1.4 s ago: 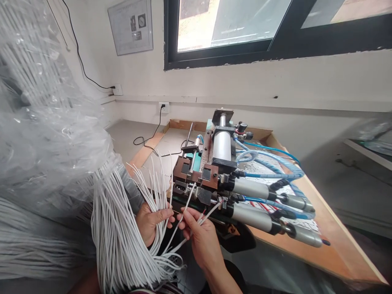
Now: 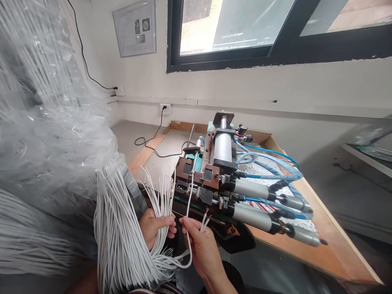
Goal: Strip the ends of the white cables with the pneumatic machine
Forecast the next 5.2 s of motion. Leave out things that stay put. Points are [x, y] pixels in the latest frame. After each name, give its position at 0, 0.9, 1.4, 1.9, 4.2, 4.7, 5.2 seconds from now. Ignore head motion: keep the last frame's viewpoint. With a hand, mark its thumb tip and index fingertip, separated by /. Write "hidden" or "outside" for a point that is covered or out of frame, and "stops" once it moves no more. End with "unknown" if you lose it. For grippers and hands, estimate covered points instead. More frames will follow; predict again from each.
bundle of white cables: [121, 230] [122, 237] [116, 241] [122, 245] [124, 247] [123, 247] [120, 245]
left hand: [176, 217]/[175, 218] [171, 203]/[173, 200] [181, 245]/[179, 243] [182, 229]/[181, 227] [179, 227]/[182, 223] [179, 229]/[176, 223] [175, 232]/[177, 225]
right hand: [184, 216]/[181, 220] [170, 250]/[170, 263] [176, 250]/[168, 270] [182, 239]/[178, 248] unknown

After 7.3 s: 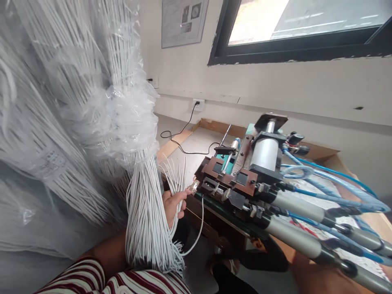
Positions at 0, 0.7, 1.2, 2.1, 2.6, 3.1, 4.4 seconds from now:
bundle of white cables: [147, 216] [152, 212] [158, 203] [158, 200] [152, 202] [150, 203] [149, 205]
left hand: [187, 191]/[191, 192] [201, 191]/[197, 195] [205, 174]/[204, 179] [212, 185]/[208, 187] [204, 185]/[205, 187] [207, 206]/[203, 206] [200, 196]/[197, 198]
right hand: [297, 243]/[286, 240] [191, 213]/[186, 214] [215, 197]/[211, 197] [209, 195]/[202, 194] [216, 201]/[211, 202] [217, 193]/[208, 193] [216, 197]/[214, 202]

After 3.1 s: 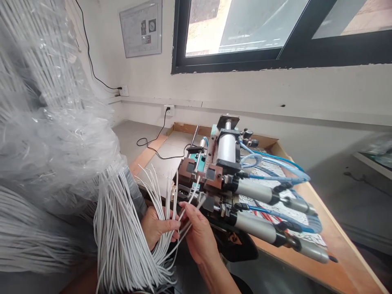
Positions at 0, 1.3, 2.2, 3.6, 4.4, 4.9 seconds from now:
left hand: [181, 220]/[178, 220] [174, 210]/[172, 212] [176, 199]/[179, 202] [174, 202]/[174, 203] [176, 196]/[177, 199] [177, 198]/[179, 198]
right hand: [188, 204]/[181, 204] [189, 208]/[189, 212] [188, 211]/[186, 211] [175, 220]/[172, 220] [189, 203]/[191, 206] [185, 215]/[181, 218]

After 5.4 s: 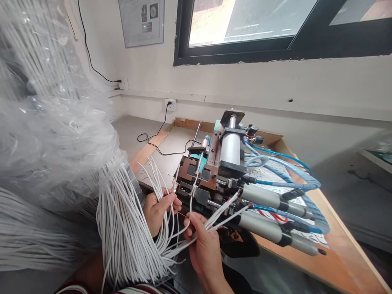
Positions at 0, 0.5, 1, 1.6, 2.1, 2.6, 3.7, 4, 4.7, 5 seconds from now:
bundle of white cables: [122, 229] [121, 228] [120, 228] [118, 233] stops
left hand: [174, 193]/[177, 199] [177, 202]/[183, 205] [180, 206]/[185, 212] [177, 217]/[175, 202] [166, 202]/[169, 203] [178, 217]/[179, 221] [161, 199]/[165, 199] [169, 208]/[172, 209] [178, 222]/[181, 228] [178, 225]/[181, 231]
right hand: [190, 212]/[188, 220] [186, 214]/[180, 216] [190, 207]/[188, 216] [190, 213]/[187, 214] [186, 210]/[186, 216] [188, 212]/[185, 215] [189, 213]/[184, 217] [186, 207]/[181, 212] [186, 217]/[184, 224] [185, 211]/[183, 216]

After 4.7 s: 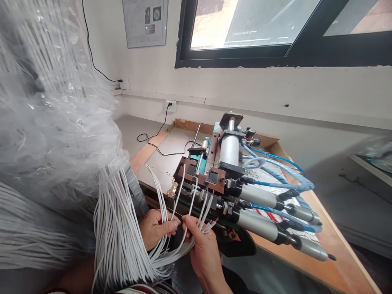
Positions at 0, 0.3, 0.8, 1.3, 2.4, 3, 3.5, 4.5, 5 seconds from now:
left hand: [179, 221]/[181, 227] [179, 224]/[181, 230] [183, 232]/[186, 238] [181, 237]/[184, 238] [180, 224]/[179, 226] [178, 223]/[176, 223] [183, 236]/[178, 236] [174, 214]/[180, 217] [182, 220]/[182, 232]
right hand: [187, 216]/[185, 223] [187, 210]/[184, 215] [190, 215]/[186, 219] [188, 206]/[183, 207] [189, 216]/[182, 217] [190, 217]/[185, 224] [188, 208]/[182, 210] [192, 208]/[188, 214] [186, 220]/[181, 216]

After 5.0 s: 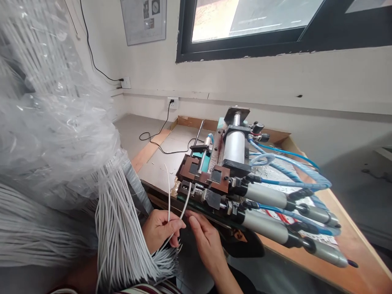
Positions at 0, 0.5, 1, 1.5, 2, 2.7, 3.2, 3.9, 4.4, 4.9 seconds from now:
bundle of white cables: [120, 230] [118, 225] [117, 226] [117, 226] [117, 225] [117, 226] [120, 226] [90, 237] [107, 206] [132, 185]
left hand: [183, 221]/[183, 233] [175, 213]/[179, 223] [187, 240]/[183, 253] [188, 262]/[186, 257] [190, 263]/[190, 258] [176, 216]/[181, 216] [153, 202]/[163, 217] [107, 249]/[103, 293] [99, 268]/[115, 239] [146, 214]/[145, 208]
right hand: [187, 221]/[182, 216] [193, 199]/[188, 200] [193, 196]/[183, 200] [192, 204]/[190, 214] [193, 200]/[189, 207] [186, 216]/[183, 222] [209, 265]/[208, 269] [161, 227]/[161, 221] [125, 276]/[127, 269] [147, 225]/[153, 206]

